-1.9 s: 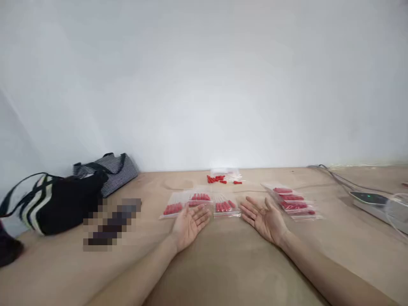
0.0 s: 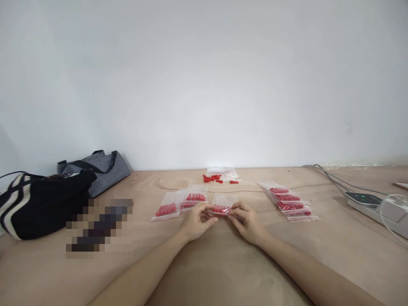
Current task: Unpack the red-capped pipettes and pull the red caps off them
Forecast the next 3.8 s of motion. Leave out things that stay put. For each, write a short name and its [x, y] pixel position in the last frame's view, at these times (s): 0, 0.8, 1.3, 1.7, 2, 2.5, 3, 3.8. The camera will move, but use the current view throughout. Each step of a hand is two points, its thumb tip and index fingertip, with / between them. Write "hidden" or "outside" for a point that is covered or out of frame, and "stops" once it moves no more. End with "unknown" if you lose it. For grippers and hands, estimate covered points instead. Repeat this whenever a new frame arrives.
clear zip bag: [222, 205] [222, 211] [224, 209] [225, 211] [225, 211] [225, 211] [227, 210] [223, 214]
left hand: [217, 220]/[217, 210] [221, 224]/[222, 225] [217, 225]/[227, 224] [219, 226]/[225, 229] [221, 223]/[222, 228] [220, 222]/[222, 227] [223, 224]/[222, 229] [226, 236]/[231, 223]
right hand: [231, 217]/[226, 217] [224, 226]/[224, 227] [225, 224]/[228, 228] [226, 230]/[230, 227] [224, 230]/[229, 228] [225, 226]/[223, 232] [227, 224]/[226, 229] [237, 215]/[230, 218]

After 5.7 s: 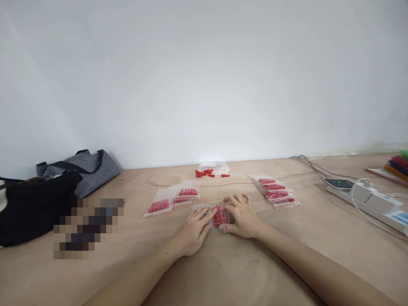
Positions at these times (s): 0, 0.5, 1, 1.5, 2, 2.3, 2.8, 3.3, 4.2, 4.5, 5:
clear zip bag: [214, 218] [216, 218] [214, 217] [207, 211] [208, 210] [207, 210] [207, 210] [211, 216] [214, 218] stops
bunch of red-capped pipettes: hidden [220, 221] [233, 216] [238, 204] [237, 194] stops
pair of red-capped pipettes: hidden hidden [206, 205] [206, 205] [206, 205] [206, 205] [206, 205] [206, 205] [206, 205] [214, 219] [216, 221]
left hand: [209, 225]/[217, 210] [210, 225]/[217, 211] [210, 225]/[215, 210] [202, 220]/[206, 206] [201, 220]/[205, 206] [201, 221]/[205, 206] [202, 220]/[205, 206] [205, 224]/[208, 208] [208, 226]/[212, 213] stops
right hand: [219, 228]/[222, 213] [223, 229]/[224, 218] [238, 224]/[236, 214] [241, 208]/[243, 208] [233, 195]/[237, 195] [234, 200]/[236, 198] [243, 202]/[237, 200] [234, 205]/[232, 206] [220, 222]/[221, 215] [218, 227]/[219, 217] [218, 224]/[220, 221]

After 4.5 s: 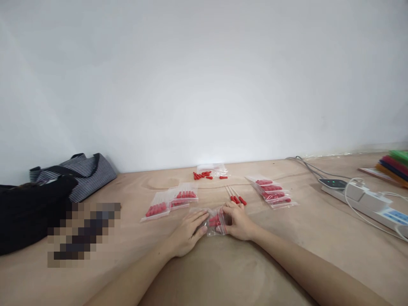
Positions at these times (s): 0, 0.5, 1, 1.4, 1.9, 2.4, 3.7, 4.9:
pair of red-capped pipettes: [212, 222] [213, 224] [224, 220] [229, 217] [252, 192] [245, 197] [211, 195] [242, 199]
left hand: [207, 228]/[210, 216] [207, 228]/[209, 215] [208, 231]/[210, 217] [206, 230]/[208, 215] [204, 228]/[206, 214] [205, 228]/[206, 214] [203, 231]/[207, 218] [223, 207]/[222, 193]
right hand: [216, 230]/[218, 220] [216, 227]/[218, 224] [230, 227]/[229, 222] [230, 223]/[235, 221] [251, 193]/[253, 197] [244, 194]/[247, 199] [213, 194]/[209, 198] [240, 199]/[244, 201]

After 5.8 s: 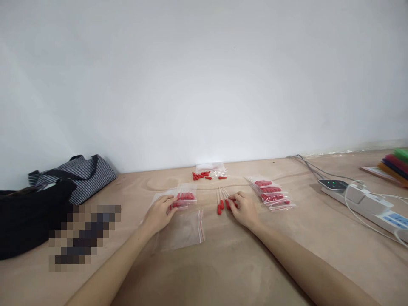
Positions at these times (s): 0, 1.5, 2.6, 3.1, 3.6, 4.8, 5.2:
clear zip bag: [185, 194] [200, 209] [204, 214] [204, 213] [204, 216] [202, 223] [204, 233]
left hand: [175, 207]/[179, 201] [199, 223]/[208, 215] [211, 224]/[209, 220] [209, 224]/[206, 222] [202, 218]/[199, 221] [206, 236]/[208, 217] [200, 244]/[206, 226]
right hand: [232, 200]/[229, 201] [222, 228]/[219, 230] [215, 227]/[214, 231] [215, 226]/[215, 233] [217, 228]/[217, 235] [225, 226]/[224, 228] [218, 236]/[219, 236]

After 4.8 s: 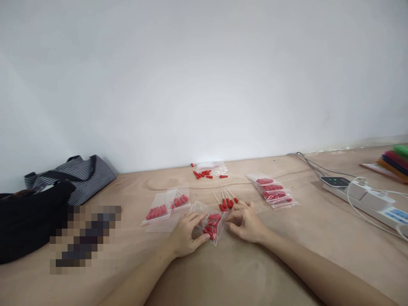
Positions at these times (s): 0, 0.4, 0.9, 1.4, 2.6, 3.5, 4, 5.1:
clear zip bag: [205, 222] [208, 232] stops
pair of red-capped pipettes: hidden hidden hidden [214, 238] [254, 199] [239, 201] stops
pair of red-capped pipettes: hidden hidden hidden hidden [211, 232] [211, 232] [213, 233] [257, 195]
left hand: [209, 235]/[211, 216] [204, 243]/[209, 225] [205, 241]/[208, 225] [205, 239]/[208, 227] [203, 236]/[206, 227] stops
right hand: [228, 224]/[228, 227] [221, 235]/[223, 235] [219, 248]/[217, 236] [218, 245]/[222, 236] [253, 200]/[256, 203] [223, 230]/[221, 227] [218, 240]/[221, 231] [257, 197]/[258, 196]

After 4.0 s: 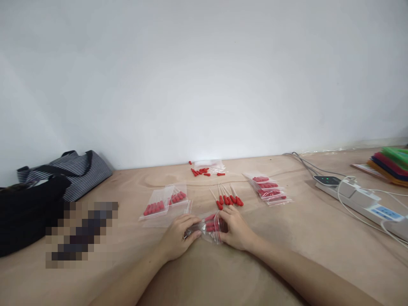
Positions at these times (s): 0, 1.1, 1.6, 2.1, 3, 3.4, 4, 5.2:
clear zip bag: [205, 227] [204, 227] [205, 226] [204, 225] [204, 226] [206, 228] [205, 227] [170, 214]
pair of red-capped pipettes: [209, 228] [252, 192] [242, 198] stops
red-capped pipette: [207, 220] [207, 220] [207, 220] [207, 220] [205, 220] [218, 221] [245, 198] [243, 198]
left hand: [200, 232]/[204, 223] [199, 231]/[203, 222] [199, 231]/[202, 222] [200, 232]/[203, 223] [198, 228]/[204, 223] [198, 229]/[204, 225] [199, 229]/[203, 225] [146, 201]/[148, 204]
right hand: [214, 236]/[217, 226] [252, 194]/[253, 193] [242, 199]/[241, 200] [217, 215]/[215, 216] [214, 220]/[215, 218] [226, 221]/[226, 220] [249, 193]/[253, 199] [241, 202]/[243, 202]

